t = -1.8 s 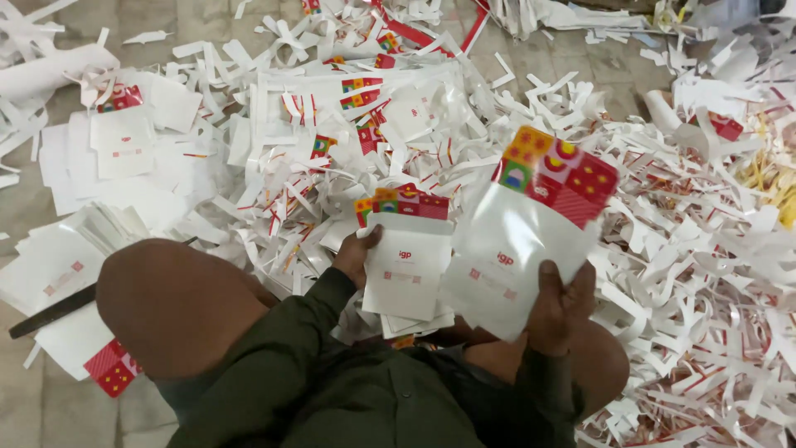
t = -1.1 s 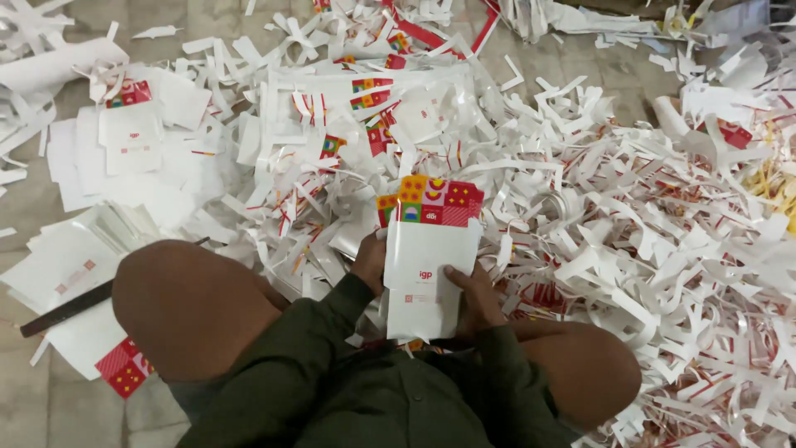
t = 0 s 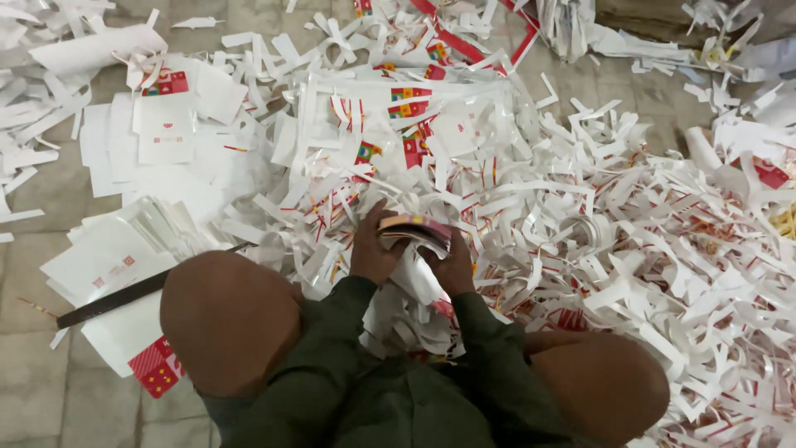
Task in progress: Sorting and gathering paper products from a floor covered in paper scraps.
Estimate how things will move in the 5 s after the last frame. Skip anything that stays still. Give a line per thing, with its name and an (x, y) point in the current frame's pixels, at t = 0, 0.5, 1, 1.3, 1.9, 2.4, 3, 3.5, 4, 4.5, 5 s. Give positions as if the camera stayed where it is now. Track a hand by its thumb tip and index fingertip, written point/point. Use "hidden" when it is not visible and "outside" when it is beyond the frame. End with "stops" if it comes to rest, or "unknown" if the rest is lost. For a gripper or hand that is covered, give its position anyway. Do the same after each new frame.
stack of white printed paper sleeves: (414, 234) (420, 238) (404, 233) (400, 230) (409, 225) (396, 240) (405, 240) (418, 246) (410, 244) (410, 241) (416, 239)
left hand: (409, 241)/(384, 201) (408, 240)/(400, 220) (396, 229)/(380, 208) (390, 229)/(384, 212) (384, 222)/(379, 214) (375, 231)/(354, 197) (381, 243)/(376, 227) (381, 241)/(383, 210) (378, 237)/(379, 226) (375, 238)/(380, 227) (391, 238)/(395, 221)
right hand: (423, 249)/(442, 226) (425, 240)/(435, 225) (415, 237)/(430, 225) (422, 240)/(424, 218) (434, 241)/(456, 214) (431, 255)/(434, 246) (424, 249)/(440, 225) (446, 256)/(456, 245) (437, 255)/(438, 242) (441, 257)/(442, 246) (428, 257)/(445, 253)

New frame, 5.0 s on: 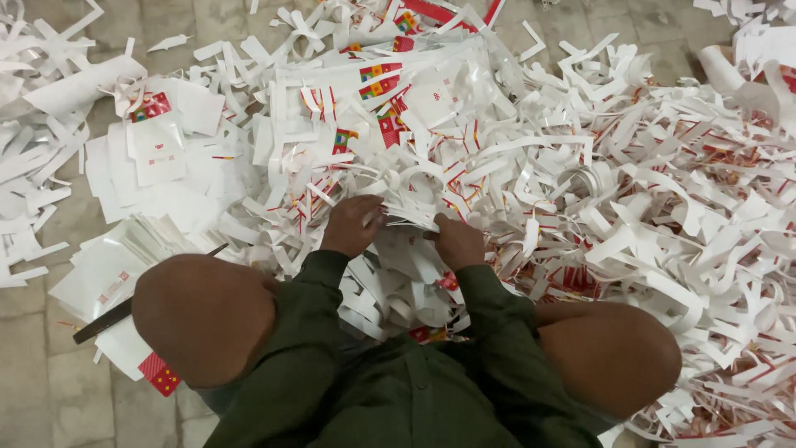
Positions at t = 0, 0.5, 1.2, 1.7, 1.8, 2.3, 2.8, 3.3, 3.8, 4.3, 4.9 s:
left hand: (381, 221)/(381, 203) (383, 217)/(383, 211) (362, 200)/(362, 203) (381, 217)/(381, 209) (381, 220)/(381, 212) (366, 204)/(363, 203) (368, 211)/(365, 194) (380, 215)/(380, 213) (389, 218)/(376, 189) (390, 239)/(392, 219) (392, 233)/(394, 223)
right hand: (424, 234)/(441, 227) (423, 234)/(439, 228) (424, 234)/(439, 227) (422, 233)/(438, 226) (421, 234)/(438, 227) (426, 234)/(435, 227) (426, 233)/(437, 228) (424, 233)/(436, 228) (423, 235)/(436, 230) (425, 239)/(430, 220) (415, 241)/(423, 209)

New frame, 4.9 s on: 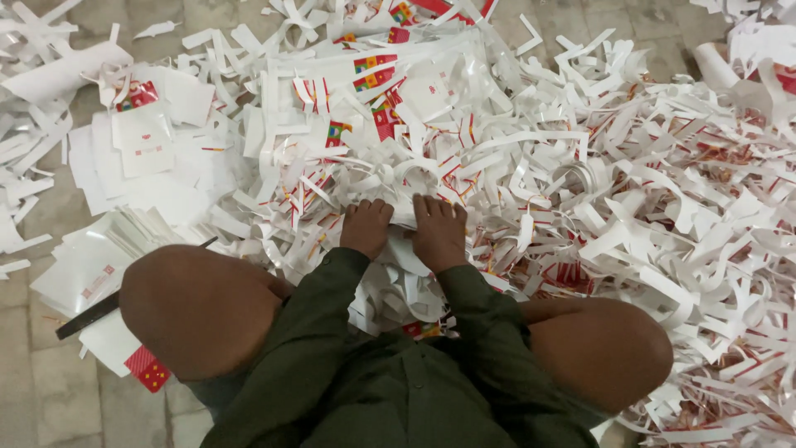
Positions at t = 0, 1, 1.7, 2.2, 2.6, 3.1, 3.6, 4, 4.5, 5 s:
stack of white printed paper sleeves: (403, 214) (422, 211) (341, 131) (143, 153) (221, 233) (222, 211) outside (130, 311) (130, 316) (138, 309)
long dark metal file: (106, 306) (106, 306) (106, 306) (106, 306) (106, 306) (106, 306) (106, 306) (106, 306) (183, 274) (118, 223)
left hand: (385, 224)/(388, 213) (384, 193)/(384, 177) (305, 159)/(299, 151) (121, 210)/(104, 189) (163, 273)/(131, 239) outside outside (135, 319)/(103, 320) (156, 328)/(125, 329) (164, 317)/(119, 323)
right hand: (409, 231)/(417, 199) (446, 197)/(442, 186) (376, 250)/(377, 229) (415, 209)/(414, 200) (240, 308)/(213, 234) (266, 236)/(262, 202) (79, 358)/(71, 325) (191, 201)/(184, 182) (234, 255)/(235, 254) (262, 150)/(267, 156)

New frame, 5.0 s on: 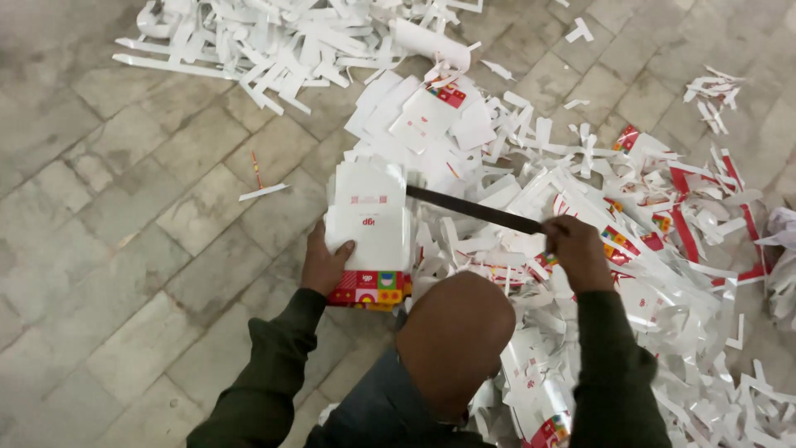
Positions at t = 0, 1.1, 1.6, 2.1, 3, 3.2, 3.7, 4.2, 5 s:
stack of white printed paper sleeves: (369, 234) (416, 233) stops
long dark metal file: (473, 209) (770, 381) stops
few white printed paper sleeves: (535, 392) (552, 386) (551, 384) (559, 386) (540, 396) (612, 434) (644, 409) (668, 409) outside
bunch of white paper scraps and sheets: hidden (520, 388) (520, 388) (520, 388) (520, 388) (520, 388) (520, 388) (520, 388) (518, 372)
left hand: (352, 242)/(326, 214) (324, 252)/(316, 221) (558, 284)/(563, 266) (614, 383)/(640, 388) (592, 378)/(603, 372) (590, 403)/(629, 391) (582, 368)/(585, 358) (614, 368)/(609, 350) (708, 254)/(707, 241)
right hand: (543, 232)/(536, 236) (592, 415)/(600, 414) (565, 402)/(597, 401) (545, 414)/(555, 409) (534, 394)/(546, 388) (553, 409)/(560, 399) (637, 428)/(657, 413) (660, 432)/(666, 416) (557, 398)/(571, 394)

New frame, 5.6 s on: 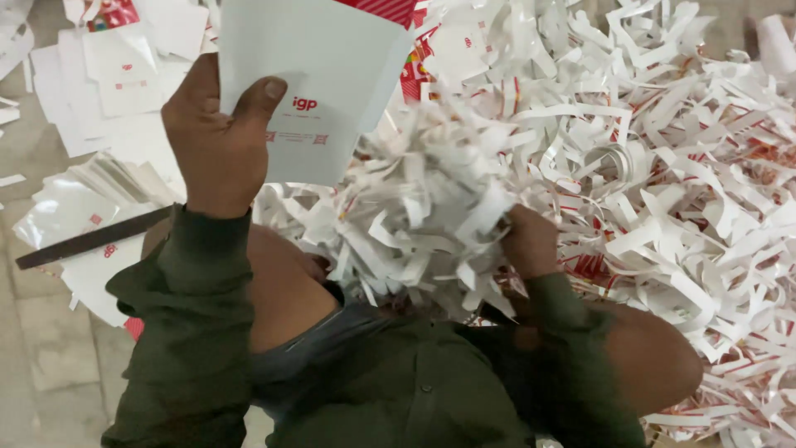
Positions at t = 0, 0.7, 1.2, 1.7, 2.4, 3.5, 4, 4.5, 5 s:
long dark metal file: (106, 235) (106, 235) (106, 235) (106, 235) (106, 235) (114, 227) (131, 261) stops
few white printed paper sleeves: (311, 81) (172, 47) outside outside (125, 274) (156, 276) (142, 287) stops
bunch of white paper scraps and sheets: (423, 212) (435, 188) (437, 197) (437, 197) (437, 197) (437, 197) (437, 197) (445, 205) (458, 212)
left hand: (275, 86)/(264, 85) (145, 109)/(129, 78) outside (38, 238)/(9, 218) (140, 294)/(100, 290) (154, 298)/(115, 296) (55, 339)/(35, 331) (292, 187)/(292, 171) (417, 208)/(432, 190)
right hand: (496, 232)/(497, 227) (508, 200)/(512, 193) (497, 183)/(518, 155) (203, 205)/(184, 177) (171, 210)/(139, 162) (231, 184)/(234, 194) (328, 204)/(328, 196) (530, 198)/(557, 195) (501, 208)/(523, 193)

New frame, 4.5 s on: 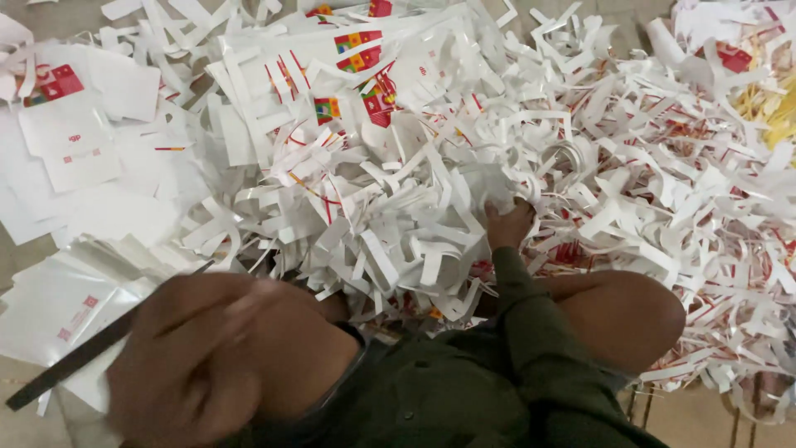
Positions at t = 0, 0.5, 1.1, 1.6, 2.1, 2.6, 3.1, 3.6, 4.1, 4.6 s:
bunch of white paper scraps and sheets: (410, 230) (426, 236) (509, 250) (531, 268) (493, 240) (492, 220) (451, 211) (507, 256) (469, 318) (432, 220)
white printed sleeve sheets with colourful flap: hidden hidden hidden hidden hidden hidden hidden (528, 287) (470, 240) (529, 202)
left hand: (265, 258)/(264, 243) (390, 247)/(401, 227) (398, 269)/(420, 234) (394, 268)/(398, 248) (327, 223)/(313, 202) (350, 203)/(332, 188) (342, 206)/(321, 186) (344, 228)/(330, 211) (320, 223)/(315, 208) (317, 219)/(316, 204)
right hand: (487, 208)/(511, 201) (464, 223)/(480, 205) (459, 292)/(455, 282) (505, 270)/(517, 243) (474, 253)/(481, 205) (460, 272)/(470, 248) (616, 245)/(626, 229) (537, 248)/(537, 241) (545, 222)/(546, 211) (575, 205)/(585, 200)

